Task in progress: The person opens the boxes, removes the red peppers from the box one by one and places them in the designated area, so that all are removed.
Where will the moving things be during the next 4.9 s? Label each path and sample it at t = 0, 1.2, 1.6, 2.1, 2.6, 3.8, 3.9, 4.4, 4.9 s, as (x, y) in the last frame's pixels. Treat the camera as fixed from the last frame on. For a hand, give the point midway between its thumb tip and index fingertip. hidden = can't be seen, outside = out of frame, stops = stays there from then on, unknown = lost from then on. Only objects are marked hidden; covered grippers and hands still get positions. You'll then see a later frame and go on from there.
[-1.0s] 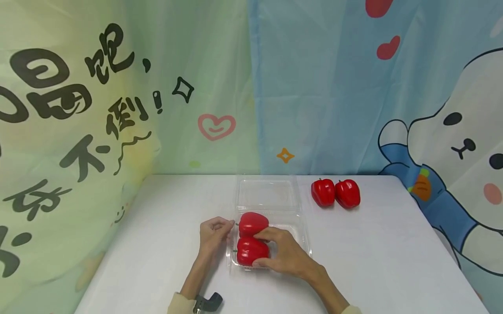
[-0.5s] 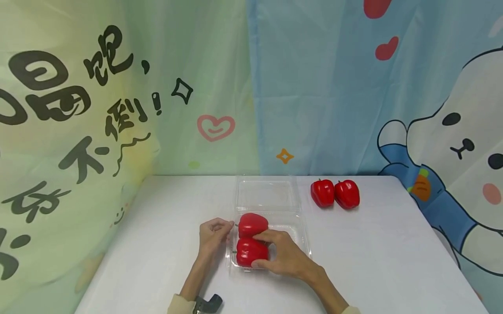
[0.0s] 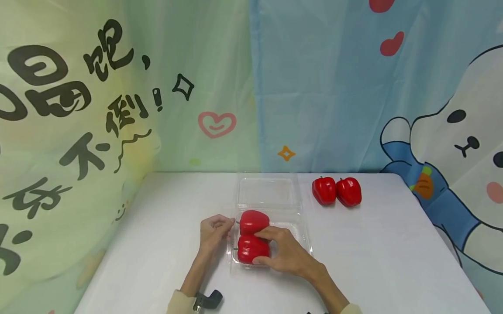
red bell pepper: (253, 249) (254, 250) (254, 249) (254, 249) (255, 249) (256, 247) (256, 246) (258, 244) (261, 240)
right hand: (259, 245) (259, 244) (259, 244) (259, 244) (259, 243) (260, 242) (261, 242) (263, 239) (266, 234)

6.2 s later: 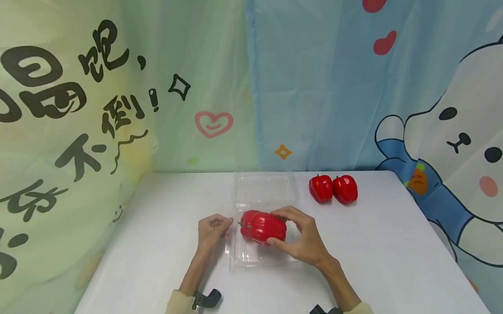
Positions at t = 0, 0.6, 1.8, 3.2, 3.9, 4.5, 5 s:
red bell pepper: (268, 229) (277, 221) (286, 214) (298, 211) (306, 210) (311, 210) (316, 210)
right hand: (275, 224) (283, 217) (294, 211) (306, 209) (314, 208) (319, 208) (325, 208)

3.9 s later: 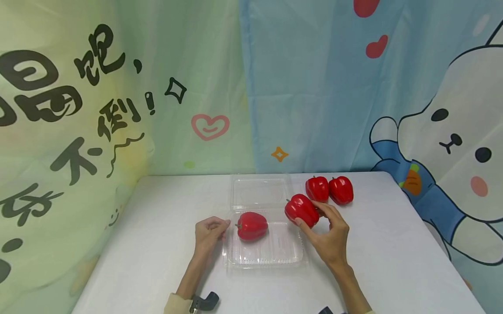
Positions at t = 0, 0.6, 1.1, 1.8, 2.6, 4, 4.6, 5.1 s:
red bell pepper: (302, 211) (307, 211) (312, 211) (319, 213) (324, 216) stops
right hand: (310, 209) (315, 209) (321, 208) (327, 209) (332, 213) (335, 215) (332, 217) (332, 219)

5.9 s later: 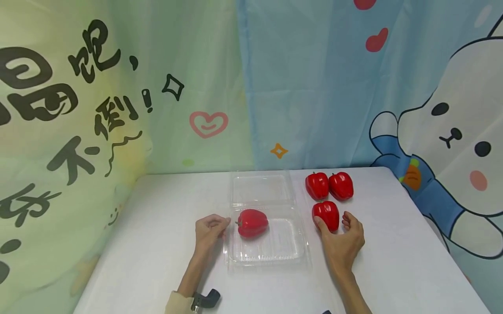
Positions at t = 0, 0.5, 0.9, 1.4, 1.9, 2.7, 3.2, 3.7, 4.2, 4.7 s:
right hand: (334, 212) (334, 208) (322, 207) (307, 211) (294, 214) (278, 215) (271, 215) (265, 215) (262, 216) (261, 217)

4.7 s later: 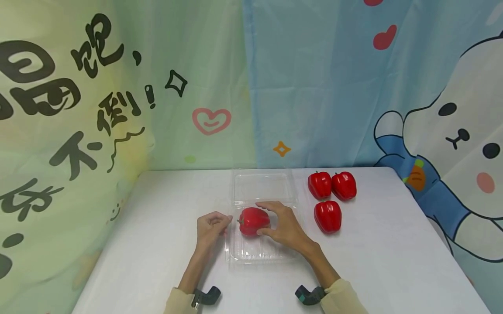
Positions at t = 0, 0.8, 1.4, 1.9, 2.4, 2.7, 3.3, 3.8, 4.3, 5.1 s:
red bell pepper: (255, 222) (254, 221) (254, 224) (254, 224) (257, 222) (259, 220) (259, 220) (263, 218) (264, 217) (270, 215)
right hand: (262, 216) (260, 217) (259, 222) (259, 221) (261, 219) (262, 217) (263, 216) (267, 215) (268, 214) (274, 211)

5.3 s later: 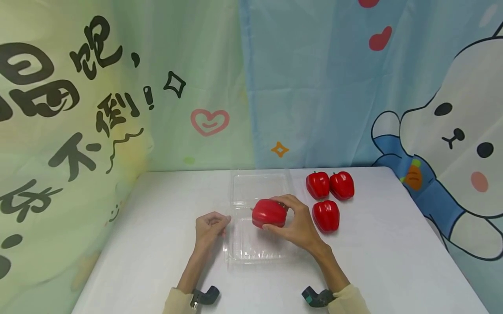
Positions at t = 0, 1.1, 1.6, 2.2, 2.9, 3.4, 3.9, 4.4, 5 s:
red bell pepper: (269, 214) (276, 212) (280, 210) (286, 208) (290, 208) (295, 207) (302, 205) (308, 203) (316, 201)
right hand: (273, 211) (280, 209) (284, 208) (290, 205) (294, 205) (299, 205) (307, 203) (314, 201) (322, 197)

